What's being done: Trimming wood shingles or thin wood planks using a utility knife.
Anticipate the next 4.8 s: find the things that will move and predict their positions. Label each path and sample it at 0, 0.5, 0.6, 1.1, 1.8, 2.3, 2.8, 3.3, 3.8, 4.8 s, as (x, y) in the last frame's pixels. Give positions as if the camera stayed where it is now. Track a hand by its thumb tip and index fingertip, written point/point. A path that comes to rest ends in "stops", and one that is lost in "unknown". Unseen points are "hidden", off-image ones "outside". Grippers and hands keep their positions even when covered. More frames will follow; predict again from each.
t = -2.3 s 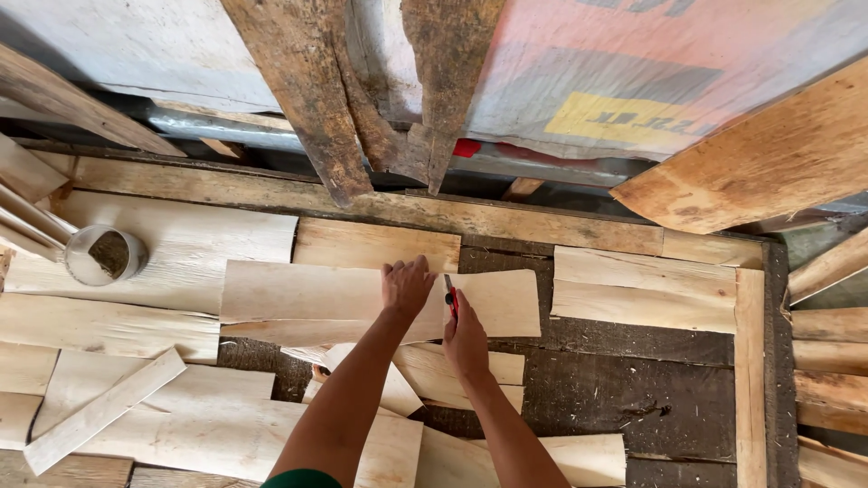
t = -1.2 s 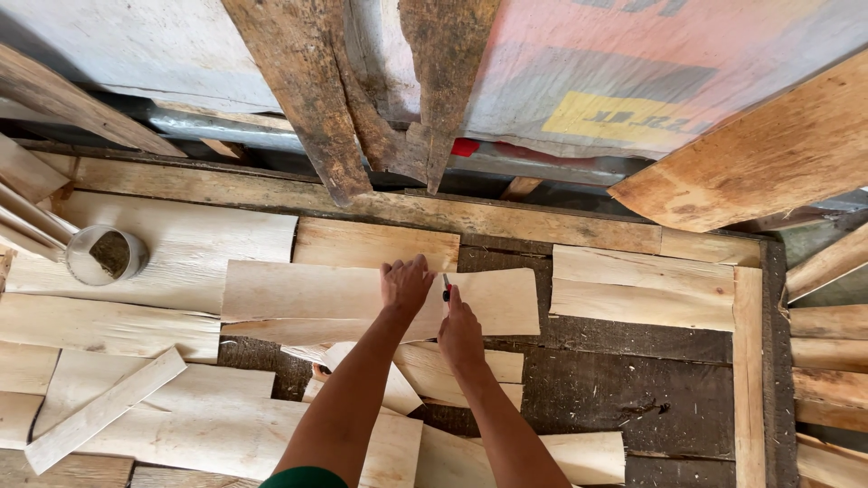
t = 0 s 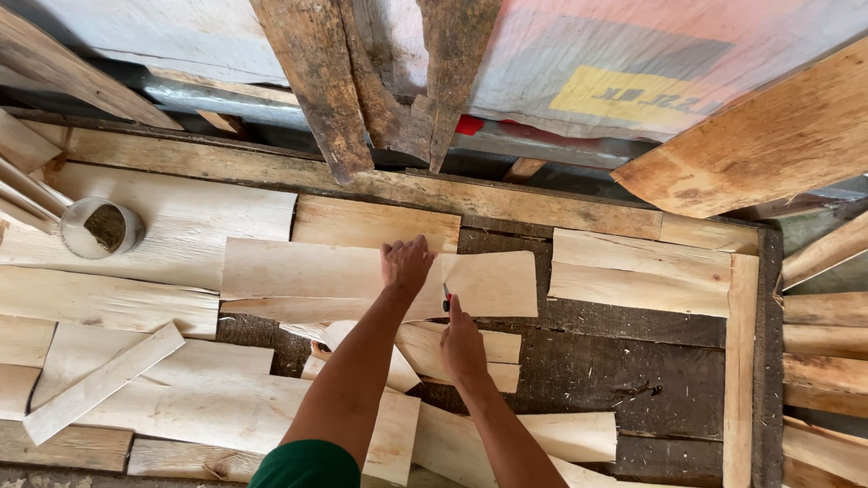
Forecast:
red utility knife: (448, 304) (446, 316) (447, 319) (449, 342) (463, 377) stops
long pale wood veneer sheet: (355, 282) (355, 280) (356, 281) (359, 283) (360, 287) (350, 294) (322, 295) stops
small square wood veneer piece: hidden hidden hidden hidden hidden (495, 299) (506, 298) (504, 293) (501, 292) (462, 286)
left hand: (434, 254)/(423, 252) (435, 254)/(423, 251) (434, 255)/(423, 252) (436, 257)/(424, 254) (451, 259)/(433, 266) (453, 255)/(434, 271) (439, 267)/(416, 278) (462, 290)/(469, 259) (463, 276)/(452, 282) (434, 270)/(440, 262)
right hand: (448, 328)/(458, 295) (445, 341)/(456, 308) (445, 344)/(456, 311) (451, 366)/(459, 330) (546, 293)/(555, 290) (536, 297)/(525, 313) (549, 303)/(542, 319) (547, 305)/(551, 298) (563, 290)/(560, 288) (498, 319)/(492, 321)

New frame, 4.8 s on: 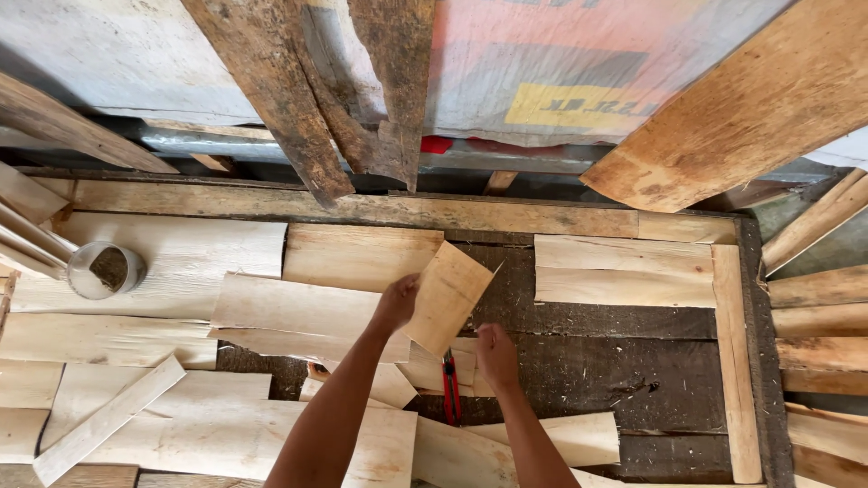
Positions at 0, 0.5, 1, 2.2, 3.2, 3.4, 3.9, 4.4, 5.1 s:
red utility knife: (450, 389) (447, 372) (484, 359) (495, 296) (490, 228) (486, 226) (494, 303) (521, 302) (546, 285)
small square wood veneer piece: (446, 298) (433, 286) (424, 288) (422, 286) (423, 285) (422, 284) (435, 289) (448, 257) (482, 271)
left hand: (418, 285)/(423, 277) (434, 282)/(432, 265) (445, 309)/(462, 288) (462, 317)/(466, 284) (453, 307)/(463, 287) (448, 300)/(458, 283) (433, 271)/(424, 255) (427, 272)/(424, 269) (436, 280)/(435, 273)
right hand: (483, 328)/(479, 331) (436, 375)/(452, 366) (478, 340)/(475, 343) (502, 309)/(498, 286) (479, 218)/(478, 217) (479, 216)/(483, 205) (484, 294)/(484, 287) (517, 286)/(513, 286) (526, 283)/(532, 275)

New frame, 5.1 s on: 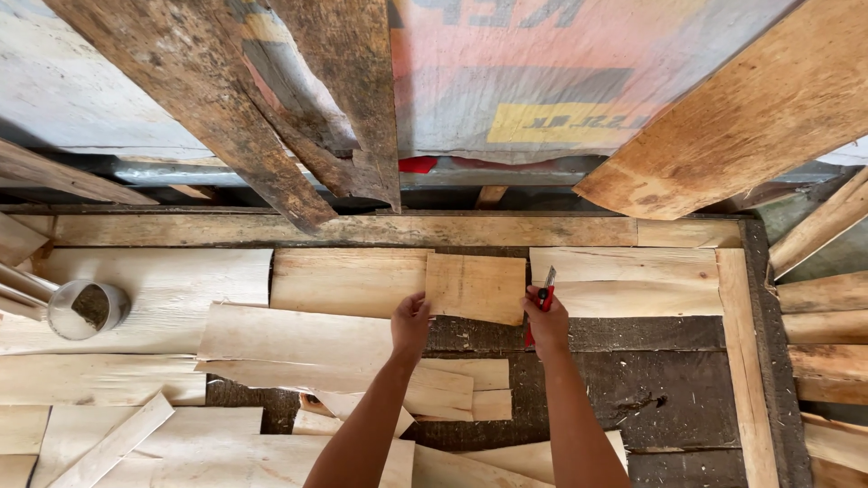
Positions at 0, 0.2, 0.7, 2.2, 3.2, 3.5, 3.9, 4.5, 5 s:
red utility knife: (541, 301) (544, 291) (541, 290) (538, 289) (544, 325) (518, 340) (513, 339) (501, 332) (488, 337)
left hand: (428, 301)/(427, 294) (432, 303)/(429, 300) (434, 302)/(430, 293) (442, 314)/(430, 287) (450, 291)/(458, 284) (451, 292)/(465, 277) (449, 288)/(462, 275) (433, 286)/(444, 272) (433, 294)/(445, 278)
right hand: (521, 300)/(527, 290) (527, 291)/(533, 285) (527, 290)/(534, 284) (524, 289)/(533, 282) (535, 315)/(532, 311) (507, 340)/(508, 333) (502, 335)/(504, 337) (494, 337)/(500, 328) (486, 345)/(487, 331)

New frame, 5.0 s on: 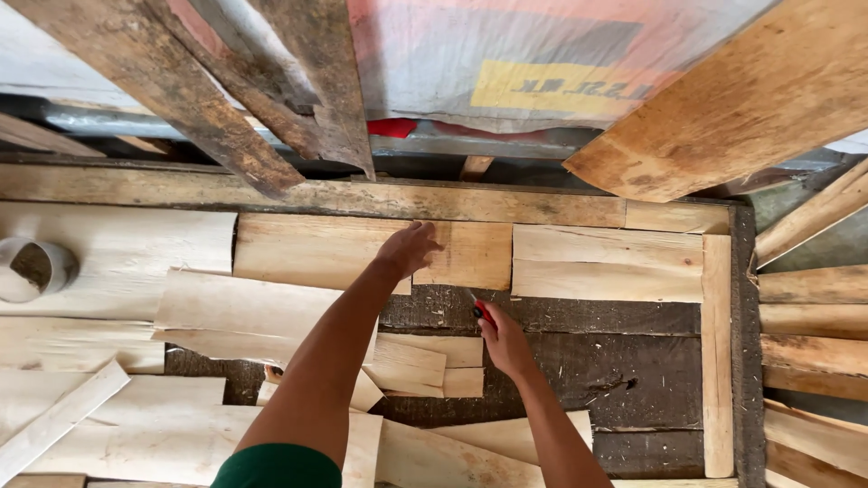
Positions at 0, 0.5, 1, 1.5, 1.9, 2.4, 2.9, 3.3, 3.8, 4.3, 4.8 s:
red utility knife: (483, 313) (445, 290) (439, 293) (440, 284) (440, 284) (438, 282) (440, 285) (443, 287) (451, 287) (456, 287) (470, 288)
right hand: (481, 321)/(482, 307) (461, 299)/(443, 277) (459, 301)/(437, 281) (461, 289)/(439, 274) (463, 291)/(438, 276) (461, 288)/(436, 274) (463, 290)/(439, 275) (468, 294)/(445, 277) (477, 294)/(453, 277) (484, 296)/(460, 277) (496, 297)/(473, 277)

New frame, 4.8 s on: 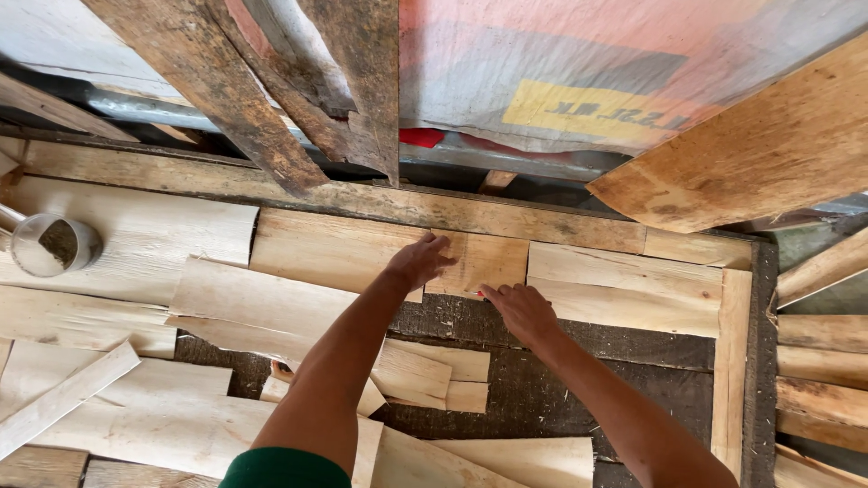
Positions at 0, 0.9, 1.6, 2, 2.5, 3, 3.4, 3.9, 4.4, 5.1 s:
red utility knife: (481, 294) (485, 293) (497, 294) (507, 296) (513, 296) (524, 298) (527, 299) (505, 302) (485, 300) (490, 328)
thin narrow wood strip: hidden hidden hidden hidden hidden hidden hidden hidden (461, 292) (460, 313)
right hand: (507, 306)/(486, 284) (513, 304)/(491, 282) (526, 305)/(502, 282) (536, 307)/(513, 285) (543, 309)/(519, 286) (549, 307)/(528, 286) (553, 309)/(531, 290) (533, 316)/(510, 291) (510, 314)/(490, 289) (504, 340)/(488, 321)

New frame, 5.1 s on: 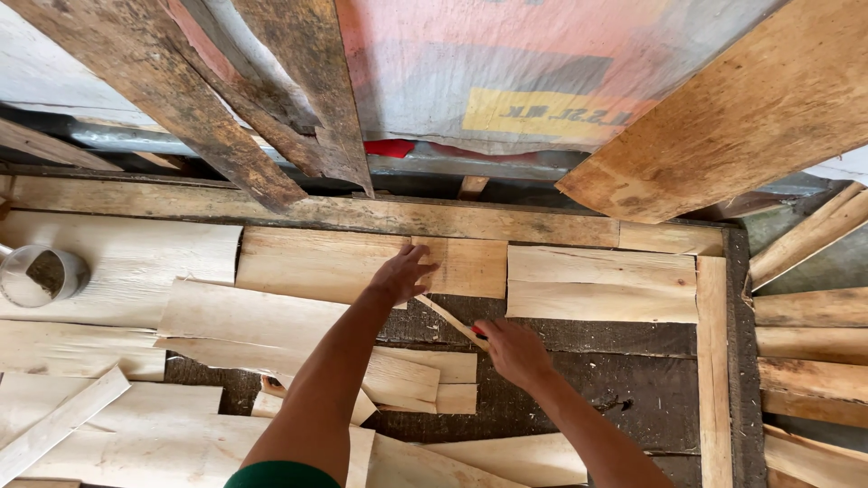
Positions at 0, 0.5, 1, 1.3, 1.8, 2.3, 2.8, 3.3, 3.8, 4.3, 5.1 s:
red utility knife: (480, 332) (460, 330) (470, 336) (470, 366) (460, 348) (455, 351) (475, 267) (442, 228) (473, 302) (450, 357) (422, 355)
long pale wood veneer sheet: (259, 329) (259, 329) (259, 329) (259, 329) (259, 329) (259, 329) (259, 329) (259, 329) (259, 329) (259, 329) (284, 330)
small square wood veneer piece: (460, 267) (460, 267) (460, 268) (457, 268) (458, 266) (457, 266) (447, 260) (444, 257) (461, 264) stops
thin narrow wood strip: (450, 320) (438, 312) (461, 345) (456, 381) (455, 379) (447, 346) (464, 254) hidden hidden hidden hidden
left hand: (426, 290)/(438, 264) (425, 286)/(438, 265) (422, 288)/(438, 265) (424, 287)/(438, 265) (421, 278)/(436, 263) (415, 265)/(431, 261) (420, 264)/(427, 255) (411, 267)/(419, 254) (401, 271)/(415, 254) (364, 349)/(366, 337) (320, 355)/(299, 358)
right hand: (495, 343)/(478, 325) (456, 338)/(471, 332) (463, 354)/(474, 352) (463, 395)/(471, 384) (452, 358)/(465, 356) (451, 364)/(463, 358) (473, 247)/(469, 251) (446, 205)/(440, 205) (458, 294)/(462, 301) (439, 354)/(440, 346) (409, 357)/(407, 346)

